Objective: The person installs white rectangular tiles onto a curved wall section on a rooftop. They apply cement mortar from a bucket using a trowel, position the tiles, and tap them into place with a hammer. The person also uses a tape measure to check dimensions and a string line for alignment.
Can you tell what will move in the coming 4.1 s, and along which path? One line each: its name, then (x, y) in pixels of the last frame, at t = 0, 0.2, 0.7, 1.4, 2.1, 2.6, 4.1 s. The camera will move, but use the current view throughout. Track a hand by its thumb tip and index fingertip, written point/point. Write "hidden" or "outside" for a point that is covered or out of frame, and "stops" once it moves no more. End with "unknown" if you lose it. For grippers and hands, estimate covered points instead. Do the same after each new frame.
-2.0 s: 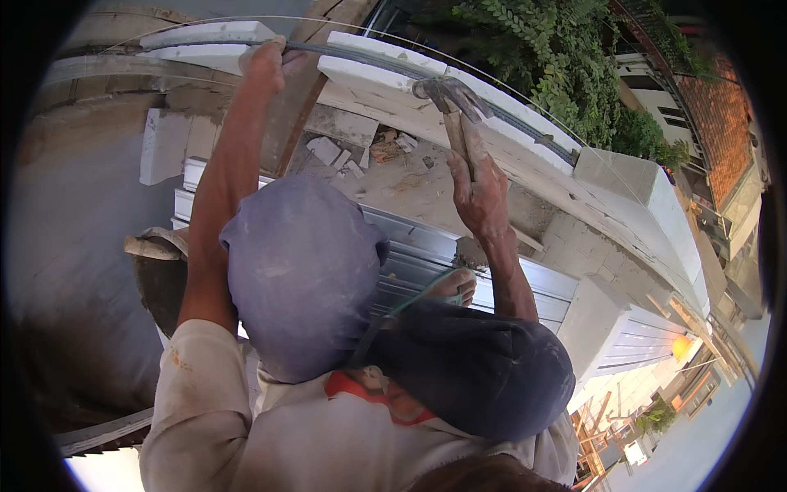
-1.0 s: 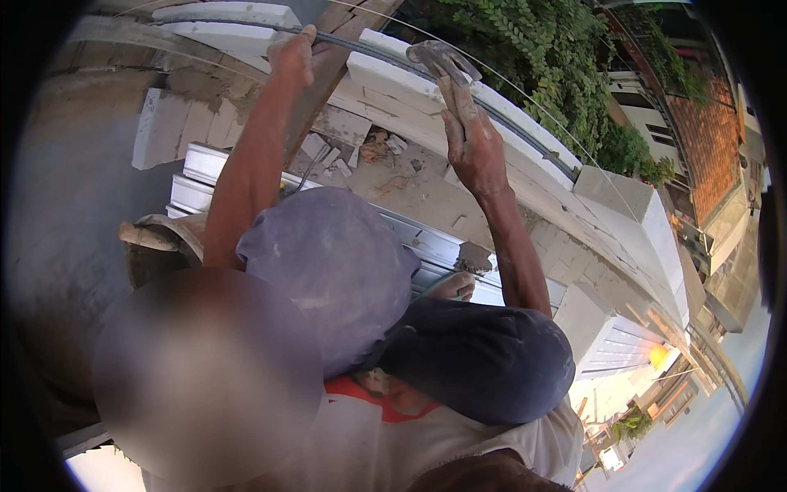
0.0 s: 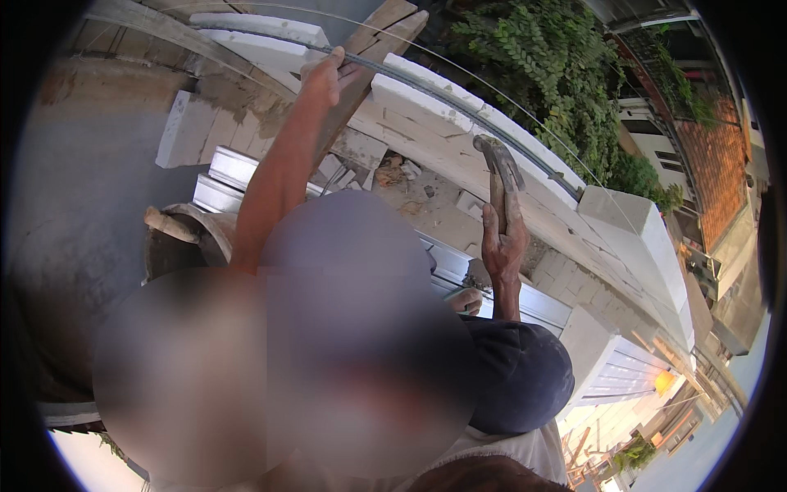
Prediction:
claw hammer with wooden handle: (498, 184) (524, 288) (518, 352) hidden hidden hidden hidden
pointed masonry trowel: (172, 228) (172, 228) (172, 228) (172, 228) (224, 210) (247, 224) (530, 161)
mortar bucket with green handle grip: (184, 244) (184, 244) (184, 244) (184, 244) (154, 262) (174, 246) (214, 218)
left hand: (340, 48)/(341, 51) (336, 50)/(339, 53) (330, 69)/(331, 72) (143, 304)/(160, 308) (134, 221)/(147, 223) (150, 178)/(157, 183) (136, 182)/(149, 184)
right hand: (487, 210)/(505, 187) (506, 303)/(526, 291) (483, 359)/(497, 354) (339, 170)/(343, 149) (255, 180)/(248, 173) (291, 207)/(286, 200) (524, 173)/(530, 155)

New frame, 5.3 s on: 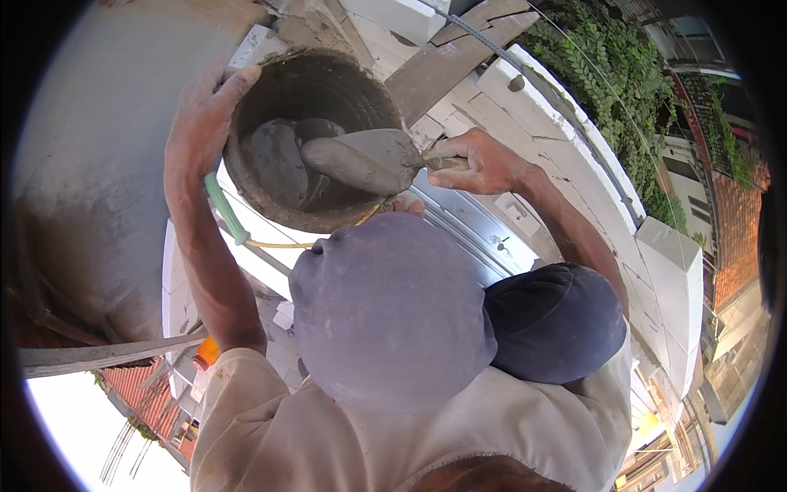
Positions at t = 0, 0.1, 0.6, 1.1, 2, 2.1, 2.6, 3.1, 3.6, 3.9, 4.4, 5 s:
pointed masonry trowel: (381, 161) (439, 151) (625, 216) (585, 183) (463, 143) (413, 132) (362, 187) (460, 154) (615, 224) (551, 176) (500, 109) (393, 112)
mortar bucket with green handle grip: (315, 139) (308, 143) (289, 137) (287, 130) (306, 136) (318, 133) (312, 146) (299, 140) hidden hidden hidden (312, 141)
left hand: (254, 67)/(243, 81) (227, 77)/(231, 92) (205, 78)/(218, 86) (210, 73)/(221, 83) (238, 63)/(244, 75) (252, 60)/(254, 76) (259, 68)/(252, 86) (226, 67)/(237, 78) unknown
right hand: (432, 184)/(430, 165) (492, 188)/(491, 171) (623, 220)/(633, 208) (584, 223)/(588, 226) (495, 198)/(501, 180) (458, 172)/(457, 150) (411, 188)/(408, 171) (504, 206)/(498, 186) (584, 243)/(598, 242) (546, 214)/(565, 205) (500, 158)/(515, 137) (438, 143)/(445, 125)

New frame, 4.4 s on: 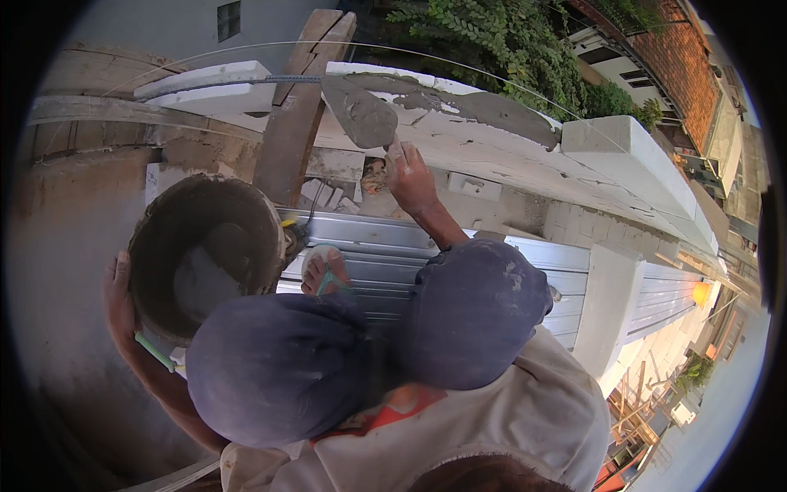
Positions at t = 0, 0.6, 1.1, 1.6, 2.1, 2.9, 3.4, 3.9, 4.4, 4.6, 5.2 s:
pointed masonry trowel: (370, 121) (269, 187) (262, 268) (324, 150) (446, 104) (273, 249) (299, 224) (557, 172) (360, 120) (269, 191) (259, 269)
mortar bucket with green handle grip: hidden (204, 258) (192, 269) (209, 256) (212, 257) (198, 266) (209, 252) (205, 251) (213, 251) (191, 272) (177, 290)
right hand: (390, 166)/(391, 139) (309, 196)/(311, 175) (293, 258)/(306, 239) (377, 188)/(382, 194) (474, 156)/(481, 128) (311, 225)/(306, 214) (347, 239)/(354, 223) (543, 200)/(549, 188) (406, 169)/(412, 149) (312, 190)/(304, 165) (296, 247)/(291, 232)

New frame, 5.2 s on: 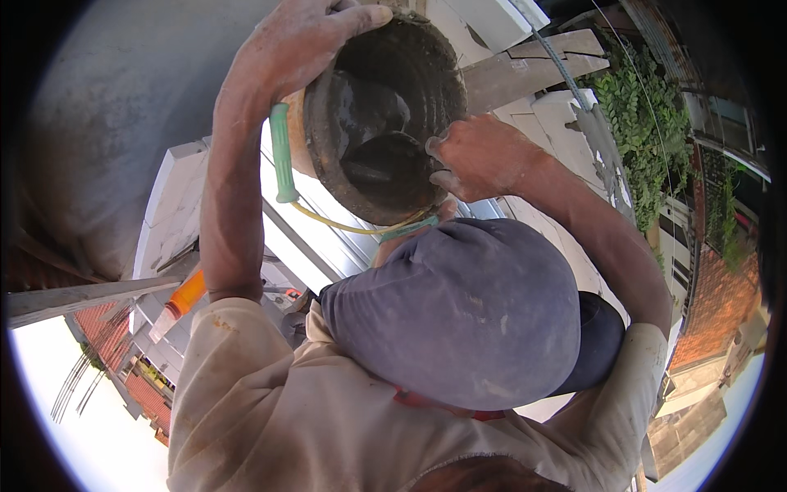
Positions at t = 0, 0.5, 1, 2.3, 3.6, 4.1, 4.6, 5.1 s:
pointed masonry trowel: (396, 160) (490, 162) (611, 287) (550, 365) stops
mortar bucket with green handle grip: (381, 121) (295, 119) (213, 56) (188, 93) (297, 123) stops
large white rectangular block: (596, 402) (596, 402) (596, 402) (596, 402) (597, 409) (621, 377) (727, 254) (655, 187)
left hand: (380, 47)/(368, 19) (229, 43)/(242, 58) (199, 82)/(197, 99) outside/(215, 2) (613, 399)/(631, 401) (618, 366)/(649, 350) unknown
right hand: (454, 179)/(457, 162) (521, 221)/(523, 197) (598, 303)/(586, 305) (535, 374)/(529, 373) (547, 431)/(583, 427) (593, 417)/(651, 389) unknown

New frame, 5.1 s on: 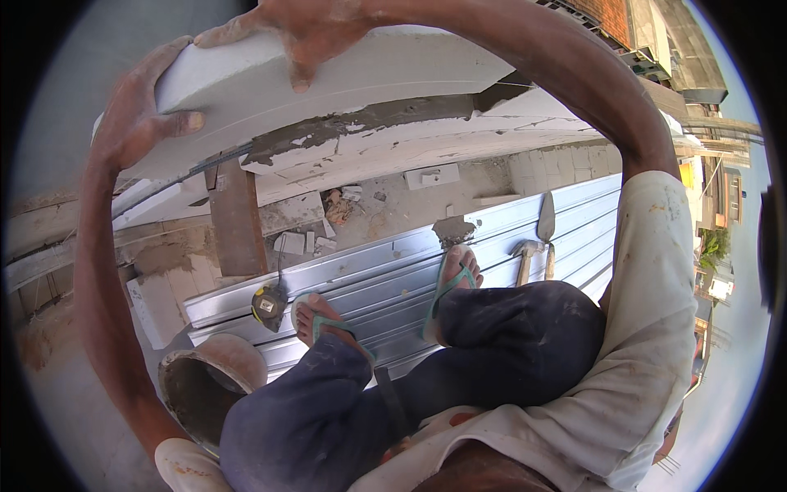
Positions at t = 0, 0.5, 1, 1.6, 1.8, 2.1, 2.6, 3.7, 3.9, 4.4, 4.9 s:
large white rectangular block: (332, 80) (358, 101) (351, 107) (316, 96) (327, 88) stops
black and yellow tape measure: (269, 305) (269, 305) (269, 305) (269, 305) (269, 305) (269, 305) (269, 305) (272, 297) (277, 293) (315, 234) (306, 231)
left hand: (204, 124)/(184, 43) (239, 144)/(223, 59) (241, 148)/(234, 64) (253, 133)/(245, 61) (269, 164)/(259, 92) (250, 221)/(226, 177) (216, 238)/(200, 221) (308, 299)/(260, 286) (305, 292)/(265, 276) (330, 231)/(315, 207) (335, 225)/(335, 232)
right hand: (313, 78)/(228, 40) (341, 105)/(267, 61) (348, 101)/(277, 56) (391, 95)/(332, 56) (462, 145)/(465, 88) (507, 247)/(510, 247) (520, 284)/(532, 283) (508, 222)/(518, 213) (417, 226)/(414, 205) (216, 255)/(199, 230) (175, 257)/(156, 237)

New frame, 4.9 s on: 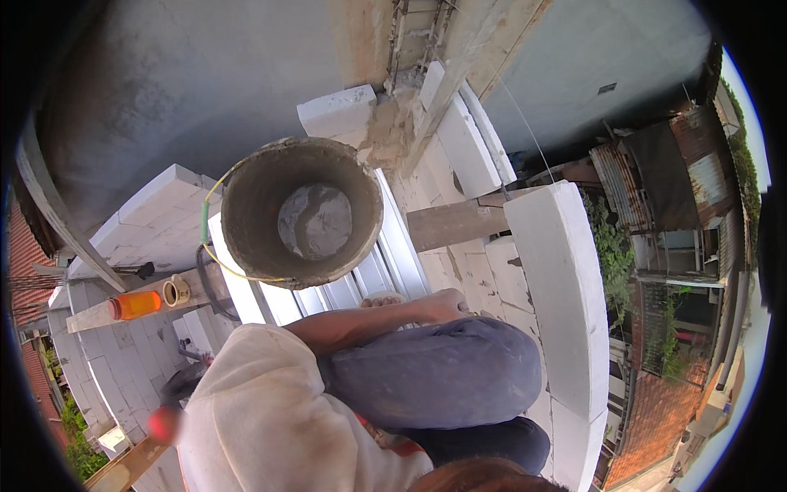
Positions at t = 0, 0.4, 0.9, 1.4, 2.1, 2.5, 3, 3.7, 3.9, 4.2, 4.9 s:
black and yellow tape measure: (481, 307) (497, 307) (537, 340) (533, 326) stops
left hand: (470, 320)/(457, 318) (489, 197)/(487, 197) (506, 177)/(505, 183) (487, 147)/(486, 152) (488, 148)/(482, 149) (489, 150)/(483, 149) (489, 150)/(482, 148) stops
right hand: (459, 187)/(475, 167) (490, 274)/(510, 250) (521, 347)/(543, 332) (524, 325)/(548, 306) stops

